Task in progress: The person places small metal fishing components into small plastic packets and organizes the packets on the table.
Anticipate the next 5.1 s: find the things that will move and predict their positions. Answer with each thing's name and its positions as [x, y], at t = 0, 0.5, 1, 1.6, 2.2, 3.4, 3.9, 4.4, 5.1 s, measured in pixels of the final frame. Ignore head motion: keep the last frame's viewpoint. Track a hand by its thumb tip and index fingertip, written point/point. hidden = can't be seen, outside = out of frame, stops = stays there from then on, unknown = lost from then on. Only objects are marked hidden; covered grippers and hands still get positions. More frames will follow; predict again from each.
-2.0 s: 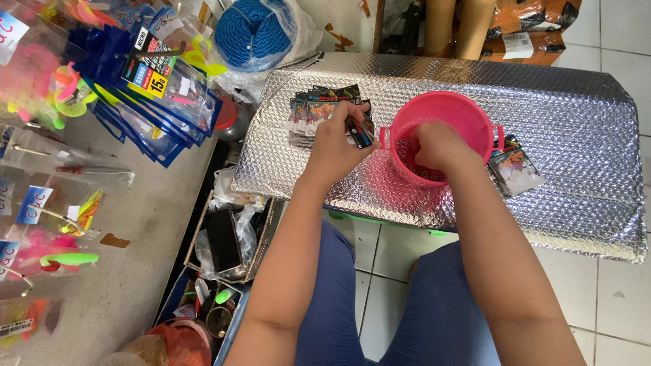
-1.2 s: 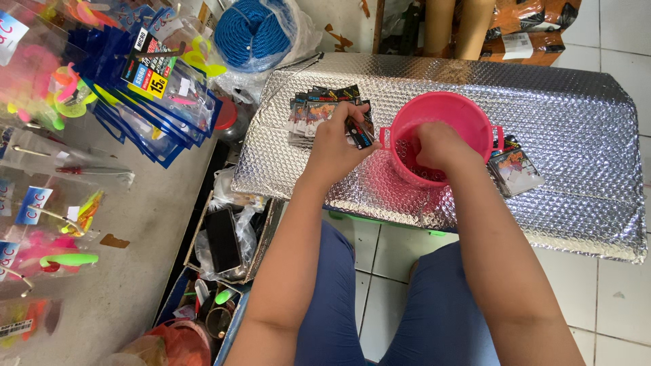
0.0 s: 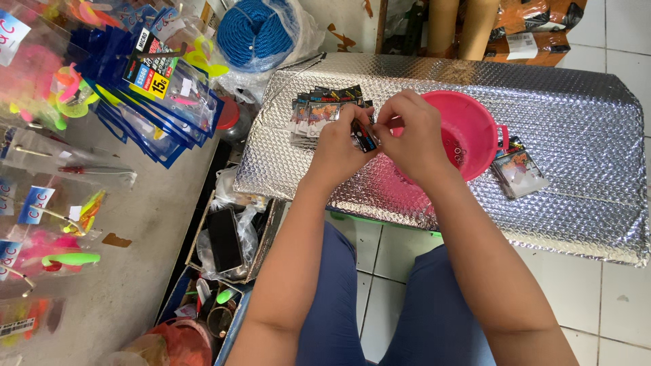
right hand: [379, 126]/[382, 122] [407, 116]/[411, 109] [416, 174]/[431, 158] [425, 177]/[428, 162] [429, 173]/[429, 160] [381, 126]/[371, 129] [424, 136]/[425, 130] [426, 179]/[422, 177] [429, 175]/[419, 176]

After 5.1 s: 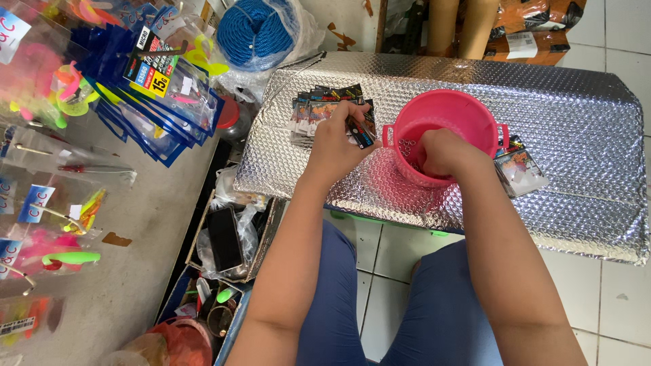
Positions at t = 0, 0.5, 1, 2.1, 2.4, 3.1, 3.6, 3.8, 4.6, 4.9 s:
right hand: [428, 174]/[419, 174] [422, 134]/[409, 127] [383, 122]/[373, 120] [422, 179]/[433, 161] [425, 176]/[423, 168] [430, 171]/[421, 174] [411, 121]/[404, 110] [389, 119]/[382, 109] [416, 122]/[412, 112] [417, 168]/[433, 157]

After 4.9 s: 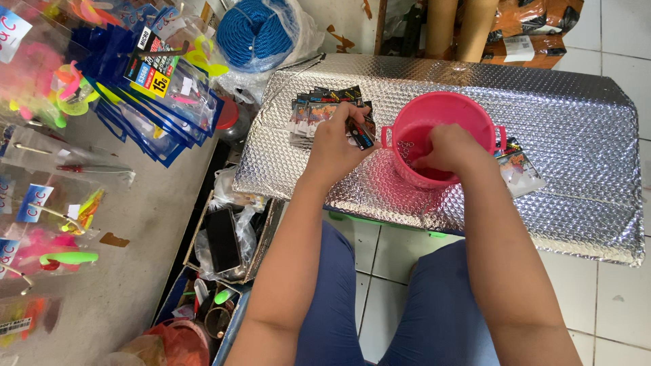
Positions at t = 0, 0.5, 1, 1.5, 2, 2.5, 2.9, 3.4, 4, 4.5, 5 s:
small plastic packet with black printed header: [360, 133] [360, 134] [360, 134] [359, 128] [362, 129] [372, 135] [392, 135] [396, 124] stops
left hand: [380, 148]/[361, 124] [380, 151]/[360, 126] [380, 151]/[360, 125] [380, 146]/[351, 97] [376, 147]/[357, 99] [391, 149]/[371, 93] [387, 165]/[381, 107] [377, 158]/[378, 110] [379, 155]/[384, 130] [385, 157]/[386, 135] [379, 153]/[383, 131]
right hand: [415, 170]/[432, 160] [425, 179]/[424, 169] [428, 172]/[425, 173] [425, 178]/[425, 170] [415, 145]/[415, 141] [379, 146]/[379, 122] [395, 136]/[402, 113] [399, 125]/[409, 106] [395, 128]/[404, 108] stops

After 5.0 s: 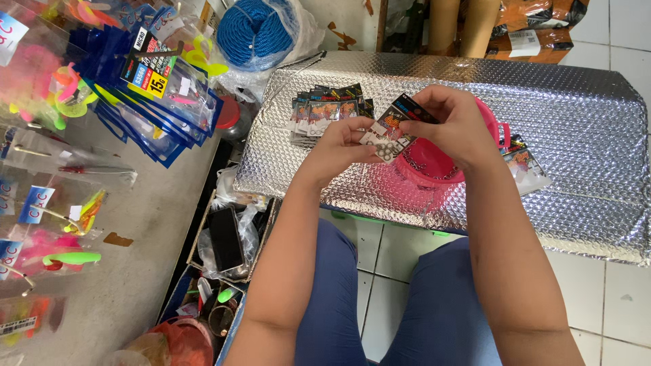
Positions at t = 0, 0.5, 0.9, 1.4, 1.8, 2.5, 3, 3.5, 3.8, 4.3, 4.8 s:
small plastic packet with black printed header: [397, 127] [397, 130] [396, 131] [396, 134] [389, 140] [382, 155] [383, 124] [377, 122] [380, 133] stops
left hand: [379, 152]/[383, 129] [374, 154]/[384, 133] [380, 157]/[383, 137] [386, 155]/[390, 138] [385, 150]/[387, 137] [387, 143]/[379, 138] [392, 136]/[379, 105] [391, 149]/[386, 105] [387, 140]/[384, 99] [387, 136]/[384, 107] [381, 131]/[383, 110]
right hand: [397, 130]/[404, 110] [398, 131]/[404, 111] [399, 131]/[404, 111] [393, 136]/[397, 116] [399, 118]/[390, 127] [383, 156]/[380, 144] [396, 125]/[400, 104] [402, 127]/[392, 101] [397, 121]/[397, 110] [404, 128]/[402, 121] [396, 134]/[399, 113]

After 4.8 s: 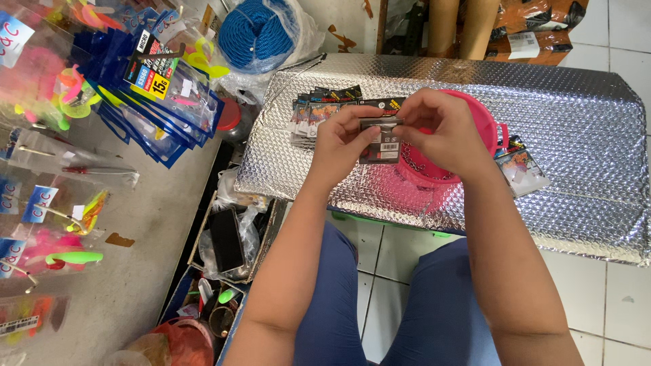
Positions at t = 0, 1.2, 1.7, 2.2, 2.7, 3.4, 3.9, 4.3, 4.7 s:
small plastic packet with black printed header: [380, 132] [314, 91] [324, 111] stops
small plastic packet with black printed header: [523, 171] [523, 171] [523, 171] [523, 171] [523, 171] [555, 131] [485, 100] [426, 101] [418, 130]
left hand: [380, 131]/[382, 110] [312, 102]/[308, 96] [345, 119]/[339, 121] [353, 101]/[350, 96] [440, 126]/[436, 122] [442, 131]/[439, 126] [473, 160]/[450, 99] [413, 136]/[424, 121] [401, 143]/[414, 143]
right hand: [394, 134]/[397, 114] [413, 116]/[414, 102] [410, 118]/[411, 105] [478, 80]/[476, 82] [513, 166]/[543, 145] [554, 146]/[559, 134] [464, 102]/[479, 94] [408, 115]/[417, 100] [418, 131]/[409, 114]

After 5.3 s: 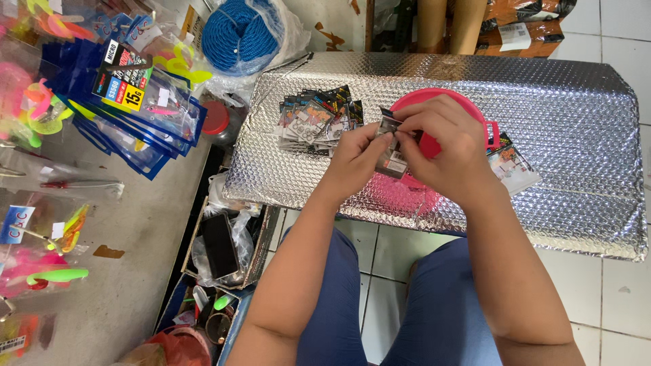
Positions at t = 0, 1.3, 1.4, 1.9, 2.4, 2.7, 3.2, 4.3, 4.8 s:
small plastic packet with black printed header: [393, 143] [392, 126] [388, 128] [390, 127] [395, 125] [385, 131] [377, 135] [357, 123] [358, 124]
left hand: [386, 140]/[393, 152] [409, 160]/[392, 109] [410, 159]/[393, 102] [388, 146]/[395, 102] [402, 141]/[393, 103] [408, 147]/[393, 112] [407, 147]/[393, 116] [384, 134]/[357, 105] [383, 136]/[360, 107]
right hand: [399, 128]/[400, 132] [412, 109]/[413, 110] [407, 113]/[405, 115] [383, 144]/[400, 106] [397, 138]/[404, 104] [388, 141]/[396, 108] [383, 141]/[389, 112] [401, 166]/[394, 147] [409, 174]/[405, 170]

